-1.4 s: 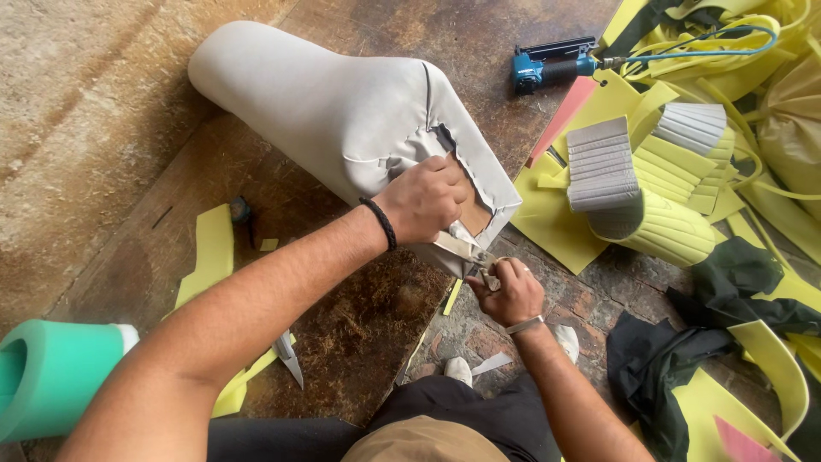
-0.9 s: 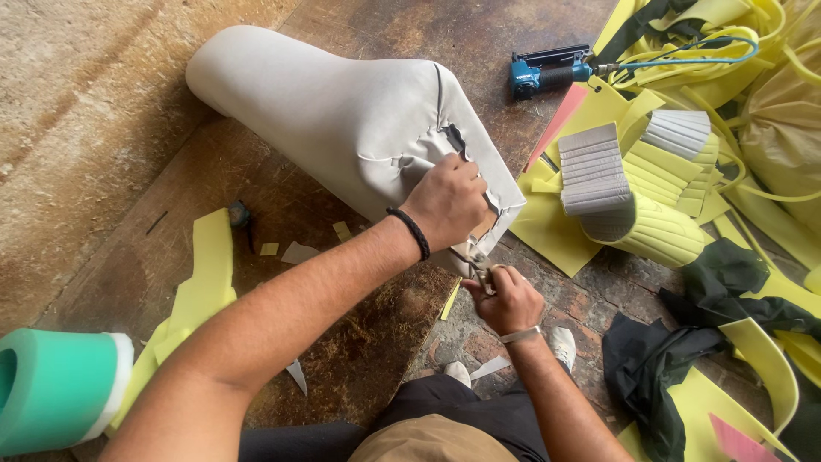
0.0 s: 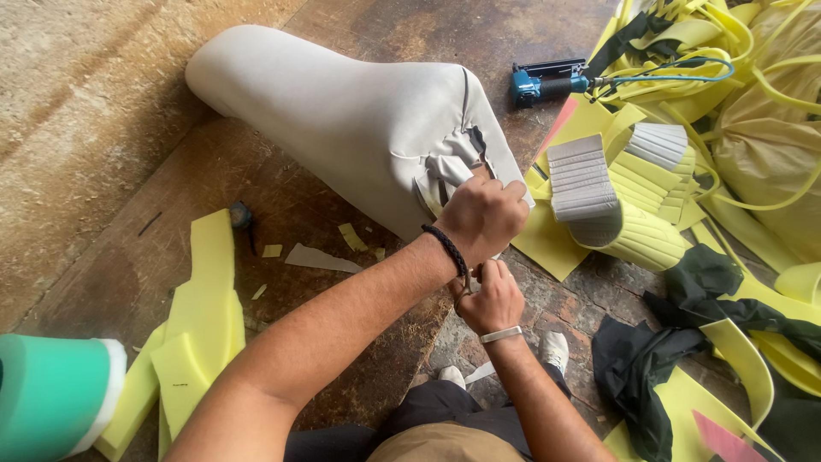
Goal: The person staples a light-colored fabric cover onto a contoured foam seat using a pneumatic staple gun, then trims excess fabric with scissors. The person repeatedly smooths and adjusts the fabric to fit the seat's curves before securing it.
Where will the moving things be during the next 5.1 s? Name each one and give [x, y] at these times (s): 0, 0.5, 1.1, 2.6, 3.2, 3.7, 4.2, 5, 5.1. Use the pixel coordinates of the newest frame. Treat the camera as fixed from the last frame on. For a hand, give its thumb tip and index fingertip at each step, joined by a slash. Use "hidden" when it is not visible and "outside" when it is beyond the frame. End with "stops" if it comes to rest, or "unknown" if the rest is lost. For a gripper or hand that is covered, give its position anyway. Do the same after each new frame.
large metal scissors: [467, 277] [471, 267] [453, 230] [500, 286] [524, 240] [500, 213] [498, 202] [480, 145] [483, 132]
pointed light gray fabric strip: hidden [460, 210] [449, 191] [382, 56] stops
wide light gray fabric offcut: [449, 168] [449, 168] [449, 168] [449, 168] [430, 172] [427, 172] [425, 163] [417, 169] [418, 167]
left hand: [509, 205]/[501, 216] [431, 178]/[432, 168] [443, 160]/[446, 160] [394, 54]/outside [456, 192]/[458, 194] [436, 170]/[446, 181] [439, 168]/[452, 180] [436, 173]/[444, 175] [437, 171]/[443, 171]
right hand: [448, 278]/[479, 277] [448, 299]/[483, 298] [427, 259]/[460, 264] [491, 326]/[510, 335] [537, 279]/[542, 285] [538, 235]/[537, 237] [538, 221]/[540, 218] [527, 125]/[532, 128] [528, 112]/[532, 114]

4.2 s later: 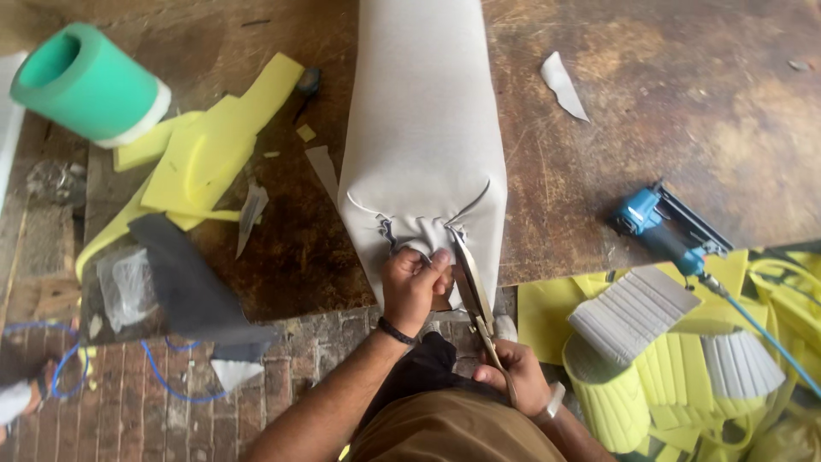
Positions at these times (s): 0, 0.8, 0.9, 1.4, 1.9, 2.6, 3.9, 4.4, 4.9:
large metal scissors: [480, 321] [536, 266] [551, 262] [564, 222] [549, 228] [502, 335] [384, 324] [388, 315] [385, 312]
wide light gray fabric offcut: [418, 240] [415, 234] [416, 234] [423, 235] [424, 239] [394, 272] hidden hidden hidden
small light gray fabric scrap: hidden hidden hidden hidden hidden hidden [380, 305] [391, 308] [406, 300]
left hand: [444, 252]/[442, 270] [444, 249]/[449, 257] [445, 249]/[451, 254] [454, 250]/[460, 256] [454, 254]/[460, 259] [403, 279]/[398, 247] [390, 283]/[386, 276] [395, 289]/[396, 284] [405, 287]/[409, 273]
right hand: [474, 375]/[489, 373] [584, 308]/[596, 313] [599, 303]/[610, 305] [615, 260]/[644, 245] [586, 261]/[618, 261] [519, 382]/[543, 373] [362, 313]/[369, 342] [360, 305]/[370, 334] [357, 305]/[358, 339]

